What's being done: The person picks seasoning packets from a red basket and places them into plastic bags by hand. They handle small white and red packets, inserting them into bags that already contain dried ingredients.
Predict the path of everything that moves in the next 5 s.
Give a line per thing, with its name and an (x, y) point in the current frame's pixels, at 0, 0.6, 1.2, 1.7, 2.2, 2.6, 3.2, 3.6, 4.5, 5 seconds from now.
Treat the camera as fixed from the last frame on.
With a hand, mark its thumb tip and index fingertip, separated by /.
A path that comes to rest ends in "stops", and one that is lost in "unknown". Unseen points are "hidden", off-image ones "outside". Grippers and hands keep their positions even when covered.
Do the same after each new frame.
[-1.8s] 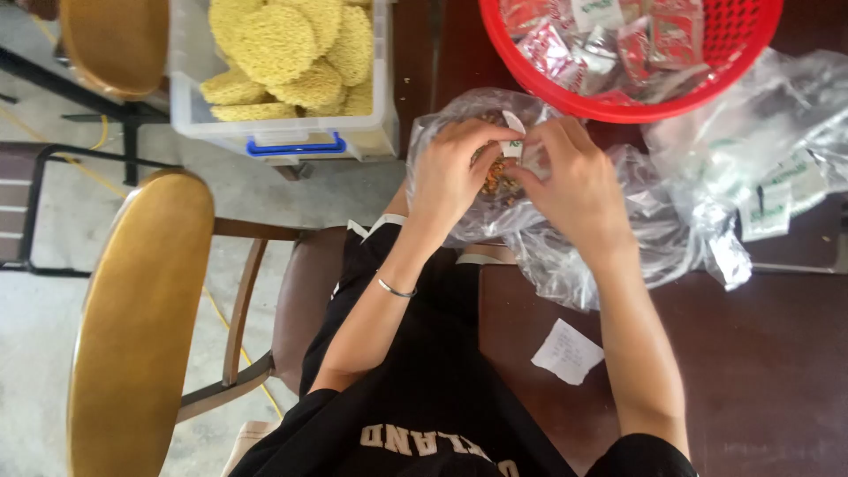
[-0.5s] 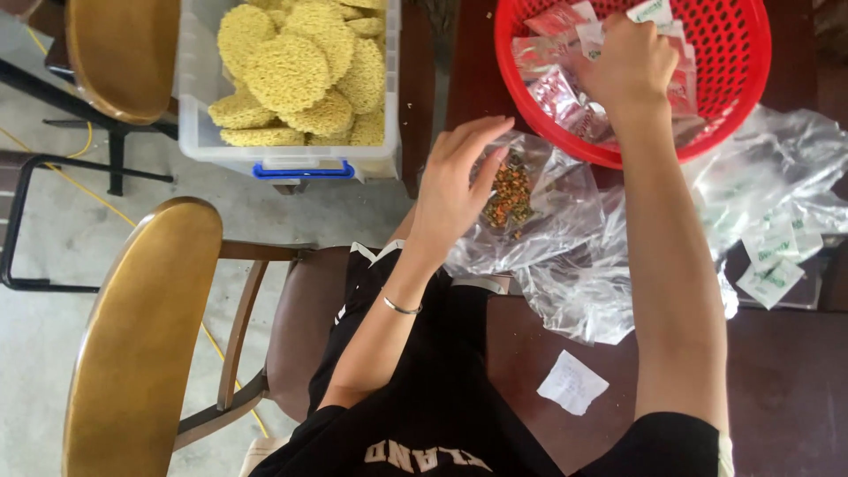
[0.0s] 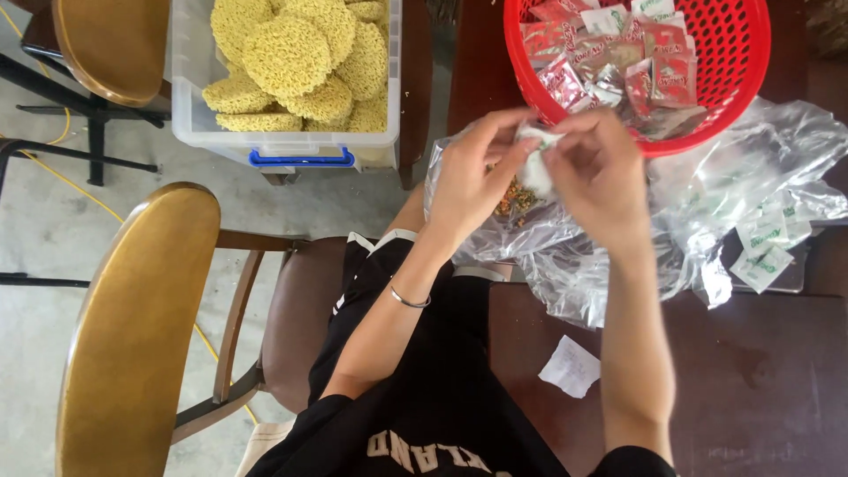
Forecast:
white seasoning packet with green print: (537, 162) (520, 202) (522, 195) (510, 187) (518, 178) (527, 176) (534, 184) (803, 270) hidden hidden
left hand: (533, 144)/(531, 113) (528, 168)/(516, 169) (525, 134)/(506, 142) (504, 153)/(504, 147) (518, 143)/(511, 160) (512, 167)/(517, 149) (523, 179)/(528, 163) (530, 170)/(527, 139) (689, 315)/(741, 277) (722, 263)/(730, 243)
right hand: (551, 148)/(564, 130) (538, 182)/(545, 182) (536, 225)/(547, 235) (519, 203)/(540, 204) (531, 190)/(541, 196) (549, 176)/(564, 187) (564, 181)/(577, 187) (829, 269)/(825, 271) (746, 256)/(794, 234) (704, 208)/(706, 188)

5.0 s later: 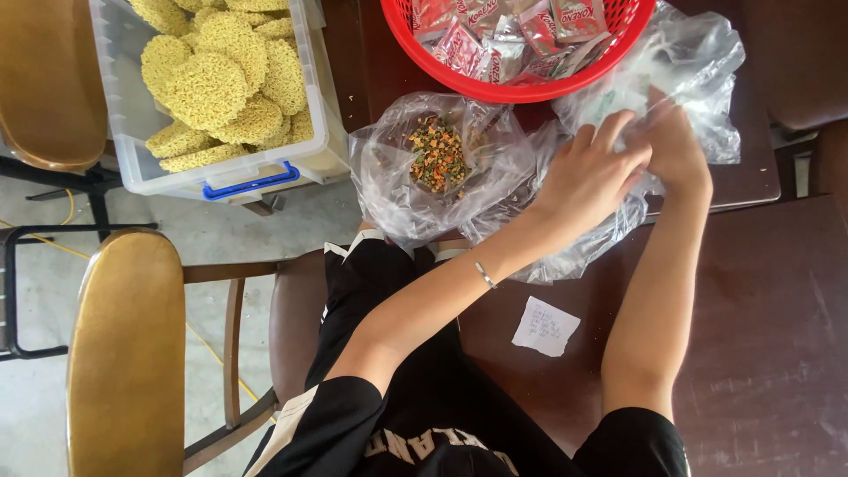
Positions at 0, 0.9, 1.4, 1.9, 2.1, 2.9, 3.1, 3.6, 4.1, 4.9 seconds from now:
white seasoning packet with green print: hidden hidden hidden hidden hidden hidden outside outside outside (458, 136)
clear plastic bag of empty white packets: (662, 86) (675, 97) (707, 92) (689, 130) (665, 119) (621, 159) stops
red plastic basket: (517, 27) (517, 27) (517, 27) (517, 27) (517, 27) (505, 3) outside outside outside (471, 50)
left hand: (636, 178)/(638, 157) (635, 192)/(682, 169) (625, 112)/(632, 101) (634, 121)/(600, 122) (574, 117)/(600, 77) (529, 75)/(519, 69) (470, 78)/(459, 65) (453, 85)/(448, 74) (447, 81)/(439, 61) (449, 147)/(460, 121)
right hand: (637, 133)/(635, 112) (695, 154)/(688, 140) (669, 144)/(690, 136) (679, 136)/(711, 82) (657, 102)/(670, 90) outside outside outside outside (482, 121)/(484, 117)

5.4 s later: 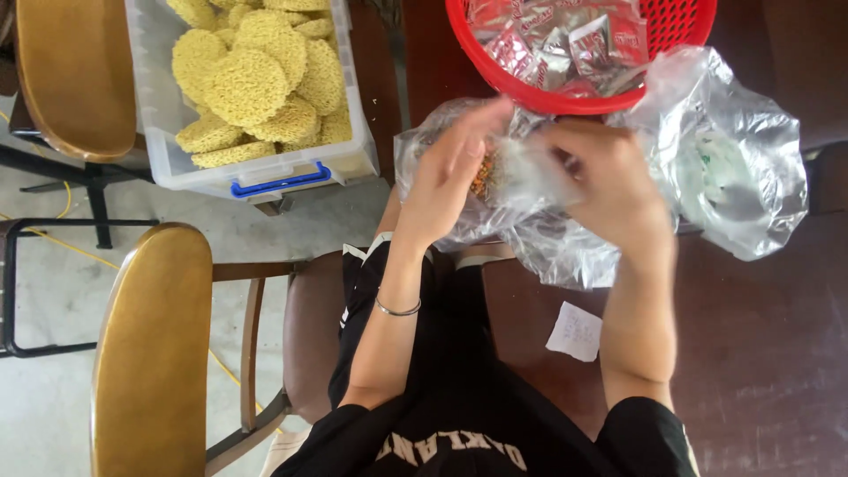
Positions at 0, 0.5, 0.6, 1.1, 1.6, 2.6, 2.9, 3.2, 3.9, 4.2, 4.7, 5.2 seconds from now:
white seasoning packet with green print: (537, 172) (485, 165) (485, 166) (474, 175) (487, 161) (460, 163) (461, 153) (469, 146) (479, 156) (475, 165) (473, 165) (478, 158)
left hand: (479, 138)/(503, 108) (490, 153)/(484, 140) (485, 152)/(479, 139) (475, 139)/(469, 140) (479, 99)/(468, 113) (448, 118)/(458, 137) (448, 122)/(464, 137) (450, 109)/(456, 124) (456, 148)/(458, 129) (459, 149)/(465, 133) (464, 152)/(464, 143) (465, 152)/(464, 141)
right hand: (535, 152)/(531, 145) (501, 155)/(505, 144) (498, 147)/(505, 141) (489, 155)/(497, 163) (497, 180)/(505, 182) (480, 178)/(485, 177) (474, 180)/(480, 183) (485, 155)/(499, 162) (489, 149)/(485, 130) (490, 149)/(484, 136) (493, 157)/(482, 132) (465, 181)/(476, 130)

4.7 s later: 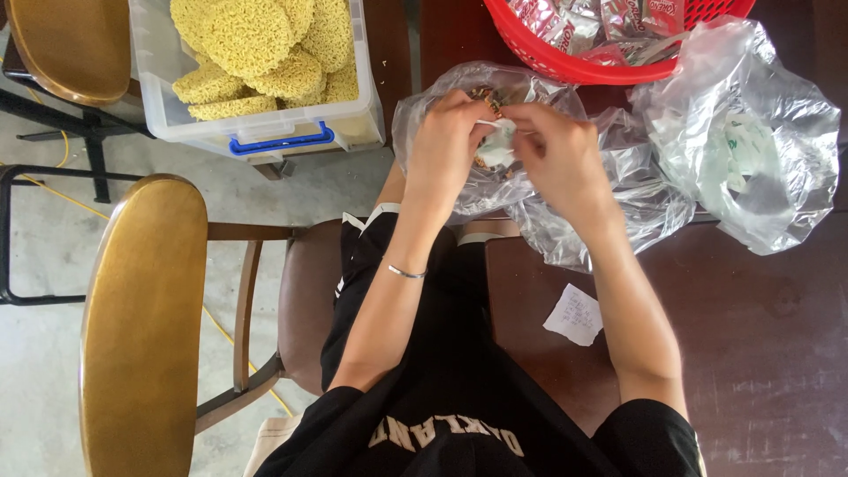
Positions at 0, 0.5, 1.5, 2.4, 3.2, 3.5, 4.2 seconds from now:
white seasoning packet with green print: (497, 143) (503, 136) (507, 144) (504, 114) (501, 123) (566, 120) hidden
left hand: (488, 128)/(488, 118) (490, 128)/(489, 116) (501, 130)/(502, 104) (492, 125)/(482, 117) (486, 131)/(488, 122) (477, 120)/(470, 105) (580, 141)/(578, 134)
right hand: (520, 135)/(511, 106) (488, 159)/(505, 104) (521, 136)/(519, 118) (536, 119)/(527, 84) (525, 125)/(515, 95) (611, 116)/(602, 100) (743, 141)/(745, 127)

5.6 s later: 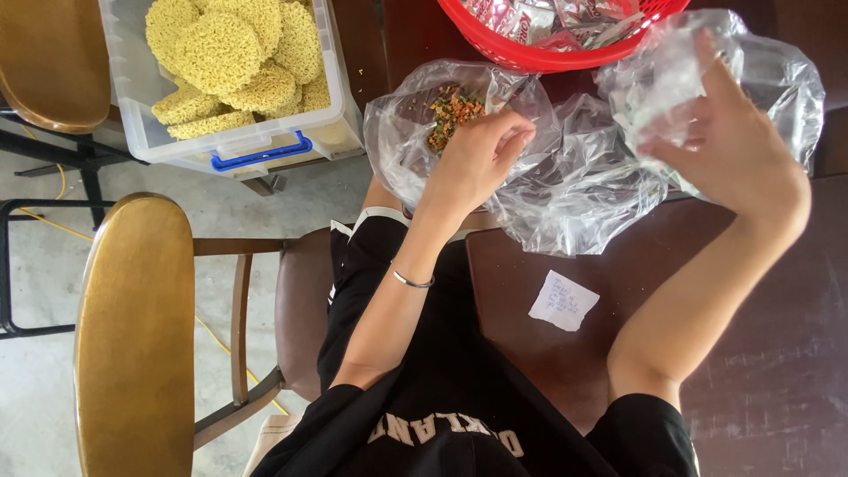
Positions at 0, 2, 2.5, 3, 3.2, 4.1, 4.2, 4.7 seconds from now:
clear plastic bag of empty white packets: (709, 99) (734, 128) stops
red plastic basket: (559, 13) outside outside outside stops
stack of white Koreno packets: hidden hidden outside outside outside (571, 9) (575, 26) (524, 43)
left hand: (531, 138)/(529, 129) (514, 47)/(475, 35) outside (494, 19)/(491, 22) (499, 4)/(497, 10) outside (537, 2)/(570, 5) (505, 54)/(532, 42)

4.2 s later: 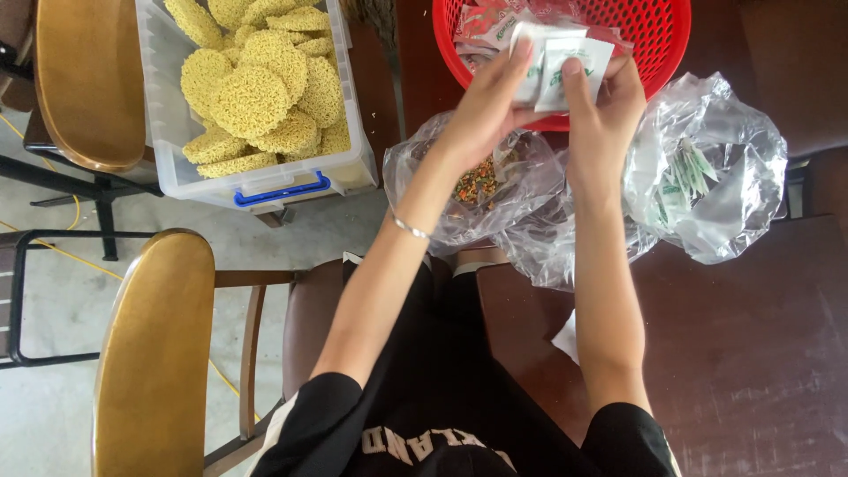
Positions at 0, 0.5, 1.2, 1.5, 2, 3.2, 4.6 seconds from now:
stack of white Koreno packets: (559, 69) (515, 82) (515, 118) (521, 107) (496, 118) (483, 141) (475, 135)
left hand: (526, 49)/(555, 52) (499, 90)/(523, 81) (467, 124)/(485, 103) (449, 124)/(465, 106) (472, 141)/(477, 122) (457, 144)/(470, 128) (447, 145)/(466, 135)
right hand: (570, 63)/(581, 68) (519, 113)/(524, 77) (542, 108)/(553, 124) (560, 97)/(567, 109) (519, 111)/(543, 129) (506, 126)/(506, 112) (479, 141)/(483, 113)

